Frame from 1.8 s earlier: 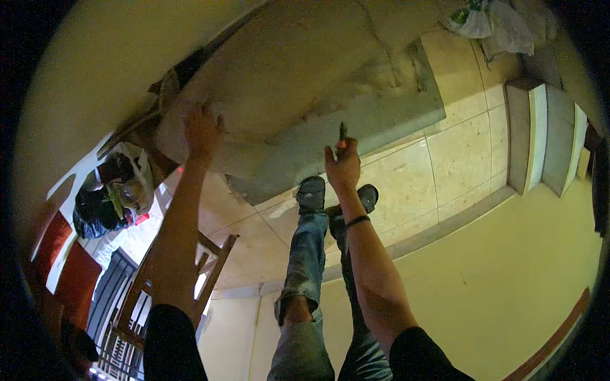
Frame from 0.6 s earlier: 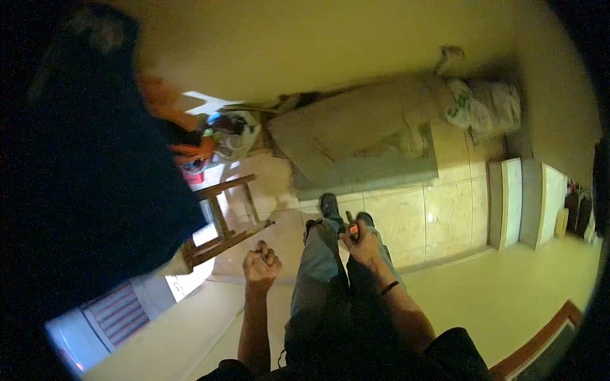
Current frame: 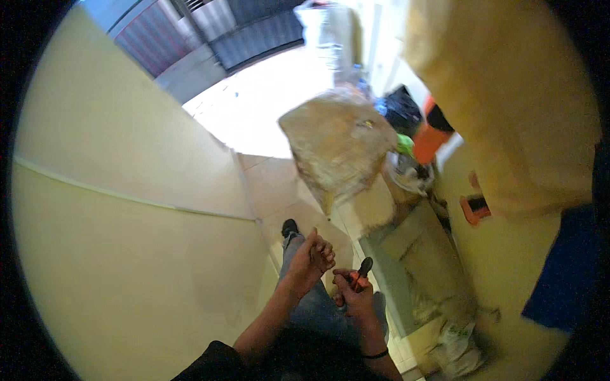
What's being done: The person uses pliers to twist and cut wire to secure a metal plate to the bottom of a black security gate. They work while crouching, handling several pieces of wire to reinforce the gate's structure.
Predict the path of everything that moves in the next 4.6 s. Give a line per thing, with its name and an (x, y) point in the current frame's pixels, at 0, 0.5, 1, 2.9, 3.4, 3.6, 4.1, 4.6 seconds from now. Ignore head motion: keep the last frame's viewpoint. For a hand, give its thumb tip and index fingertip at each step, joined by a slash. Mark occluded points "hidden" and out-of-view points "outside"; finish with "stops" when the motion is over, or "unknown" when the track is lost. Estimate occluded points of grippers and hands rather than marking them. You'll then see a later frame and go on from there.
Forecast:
orange-handled cutting pliers: (359, 278) (241, 111) (226, 35) (258, 42) (220, 45) (207, 54) (166, 71) (158, 83)
left hand: (312, 227)/(318, 246) (213, 100)/(232, 98) (205, 29)/(215, 28) unknown
right hand: (336, 276)/(336, 273) (220, 119)/(228, 118) (216, 41)/(218, 43) (254, 44)/(254, 47) (218, 47)/(218, 49) (205, 54)/(203, 55) (168, 66)/(168, 70) (158, 79)/(160, 82)

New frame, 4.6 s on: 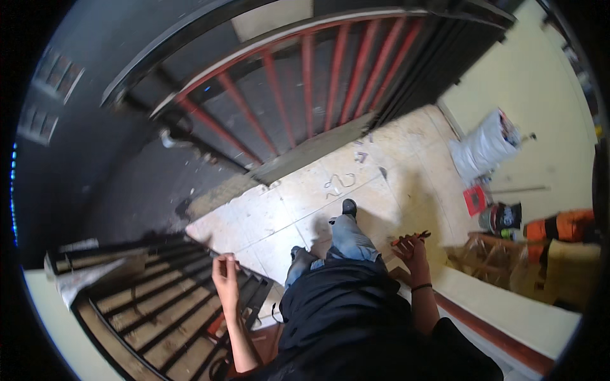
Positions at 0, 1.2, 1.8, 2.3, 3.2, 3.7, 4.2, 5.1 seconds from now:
orange-handled cutting pliers: (412, 239) (391, 181) (372, 144) (368, 152) (363, 139) (359, 137) (367, 134) (364, 135)
left hand: (236, 259)/(236, 258) (364, 237)/(355, 244) (335, 140)/(337, 130) (328, 135)/(334, 125) (329, 135)/(335, 125) (328, 136)/(336, 124) (330, 137)/(336, 124) (336, 139)/(342, 131)
right hand: (414, 235)/(409, 235) (392, 188)/(392, 193) (371, 144)/(367, 144) (368, 153)/(363, 150) (361, 142)/(359, 141) (361, 137)/(354, 135) (370, 133)/(361, 133) (363, 131)/(362, 133)

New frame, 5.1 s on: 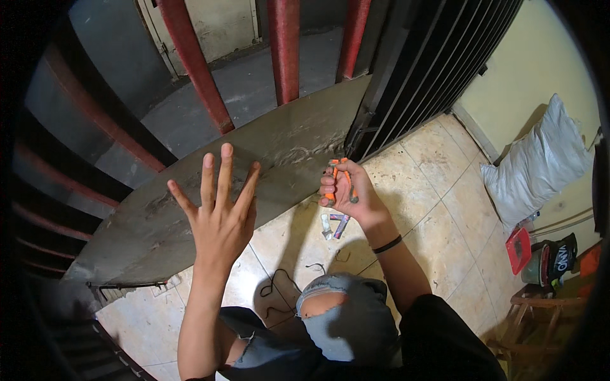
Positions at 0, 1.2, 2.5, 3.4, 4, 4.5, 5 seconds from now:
orange-handled cutting pliers: (339, 175) (359, 192) (381, 197) (333, 186) (329, 181) (330, 178) (331, 173)
left hand: (245, 198)/(257, 170) (254, 204)/(260, 163) (304, 191)/(313, 160) (300, 202)/(307, 171) (301, 202)/(309, 172) stops
right hand: (338, 165)/(334, 172) (357, 186)/(348, 188) (381, 192)/(376, 187) (331, 170)/(330, 166) (328, 167)/(327, 169) (334, 159)/(328, 166) (329, 163)/(327, 163)

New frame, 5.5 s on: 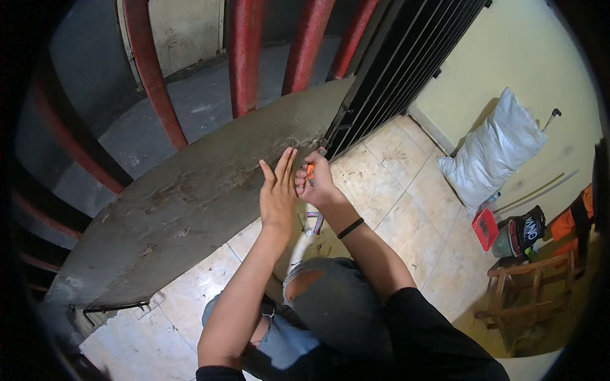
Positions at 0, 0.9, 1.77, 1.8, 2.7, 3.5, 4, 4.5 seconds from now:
orange-handled cutting pliers: (311, 170) (329, 155) (343, 176) (340, 180) (309, 173) (326, 156) (332, 139) (338, 163)
left hand: (282, 194)/(290, 167) (272, 195)/(284, 163) stops
right hand: (305, 156)/(306, 164) (330, 165)/(340, 157) (340, 181)/(332, 183) (338, 182)/(328, 184) (304, 159)/(303, 164) (327, 168)/(337, 156) (341, 135)/(342, 129) (338, 175)/(331, 176)

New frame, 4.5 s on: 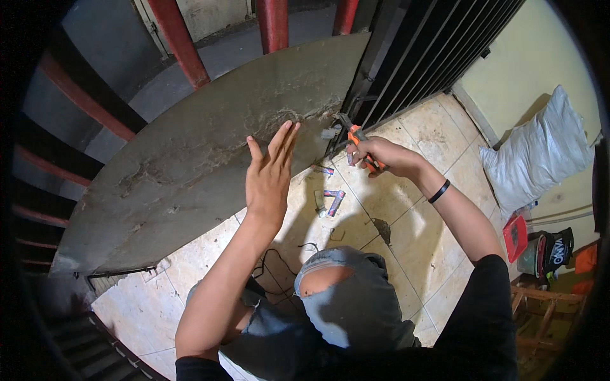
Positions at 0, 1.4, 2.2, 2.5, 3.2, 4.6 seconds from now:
orange-handled cutting pliers: (358, 141) (360, 128) (343, 140) (341, 136) (348, 131) (346, 126)
left hand: (273, 173)/(293, 136) (284, 168)/(296, 136) (275, 171)/(291, 139) (280, 170)/(292, 139) (332, 153)/(321, 148) (360, 130)/(363, 139)
right hand: (357, 155)/(351, 156) (361, 142)/(371, 136) (337, 148)/(343, 157) (339, 149)/(339, 160) (341, 142)/(347, 158) (339, 145)/(346, 145)

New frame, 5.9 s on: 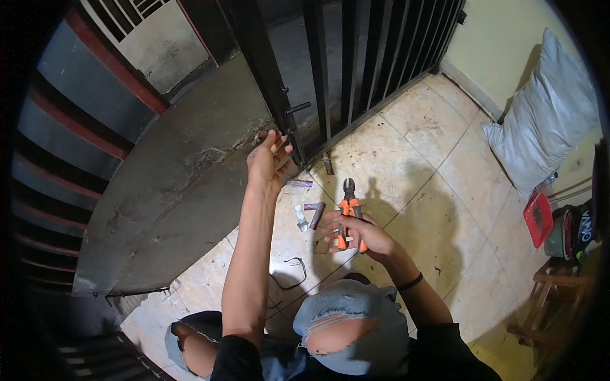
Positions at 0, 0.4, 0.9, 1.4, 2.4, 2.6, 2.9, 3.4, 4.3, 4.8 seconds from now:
orange-handled cutting pliers: (350, 211) (351, 208) (331, 194) (278, 164) (278, 172) (288, 161) (295, 148) (301, 139) (286, 166) (299, 151)
left hand: (272, 132)/(280, 136) (274, 134)/(282, 141) (263, 162)/(252, 153) (162, 131)/(127, 96) (156, 114)/(120, 92) (157, 112)/(122, 88) (163, 113)/(128, 89) (162, 119)/(125, 92) (158, 115)/(119, 93) (263, 164)/(276, 179)
right hand: (340, 217)/(326, 218) (341, 213)/(331, 216) (320, 200)/(317, 206) (267, 175)/(276, 176) (266, 154)/(268, 161) (278, 155)/(279, 163) (286, 160)/(298, 155) (308, 151)/(313, 138) (271, 160)/(273, 172) (292, 164)/(291, 170)

